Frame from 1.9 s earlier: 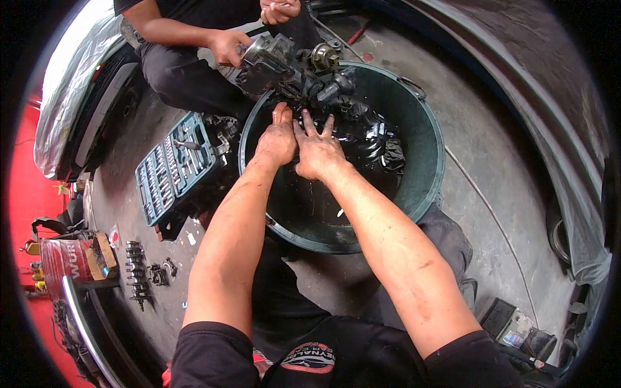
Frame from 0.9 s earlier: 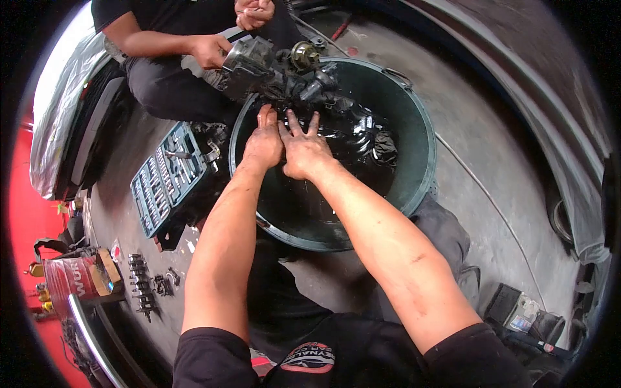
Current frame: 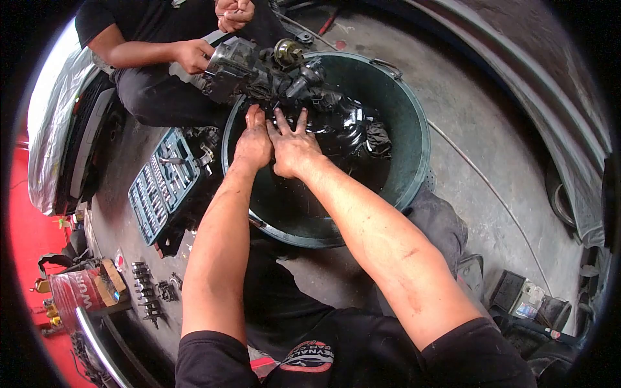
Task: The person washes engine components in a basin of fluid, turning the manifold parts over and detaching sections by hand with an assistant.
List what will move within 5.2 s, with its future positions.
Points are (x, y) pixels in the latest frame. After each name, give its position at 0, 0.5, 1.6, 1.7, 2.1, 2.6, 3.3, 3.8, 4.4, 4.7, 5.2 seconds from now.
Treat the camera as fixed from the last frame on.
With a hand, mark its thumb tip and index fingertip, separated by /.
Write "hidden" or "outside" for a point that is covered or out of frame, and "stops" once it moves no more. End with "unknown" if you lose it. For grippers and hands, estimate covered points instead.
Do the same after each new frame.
left hand: (267, 129)/(259, 112) (270, 129)/(259, 110) (280, 127)/(256, 110) stops
right hand: (282, 162)/(272, 122) (288, 159)/(278, 123) (302, 156)/(311, 114) (301, 158)/(310, 116) (299, 165)/(312, 118) (317, 130)/(324, 125) (334, 118)/(350, 105) (330, 114)/(340, 98) (327, 118)/(327, 90) (332, 119)/(337, 94) (331, 118)/(344, 96)

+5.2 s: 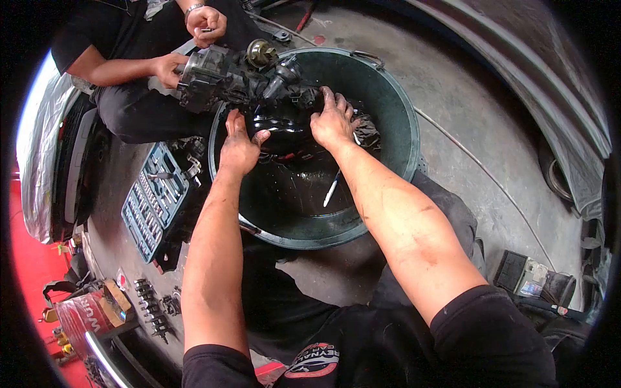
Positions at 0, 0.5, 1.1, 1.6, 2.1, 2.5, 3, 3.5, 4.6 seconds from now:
right hand: (315, 116)/(326, 92) (315, 115)/(333, 101) (313, 108)/(326, 84) (315, 117)/(329, 91) (304, 108)/(310, 88) (281, 146)/(295, 130) (312, 167)/(303, 144) (295, 174)/(288, 150) (291, 164)/(290, 153)

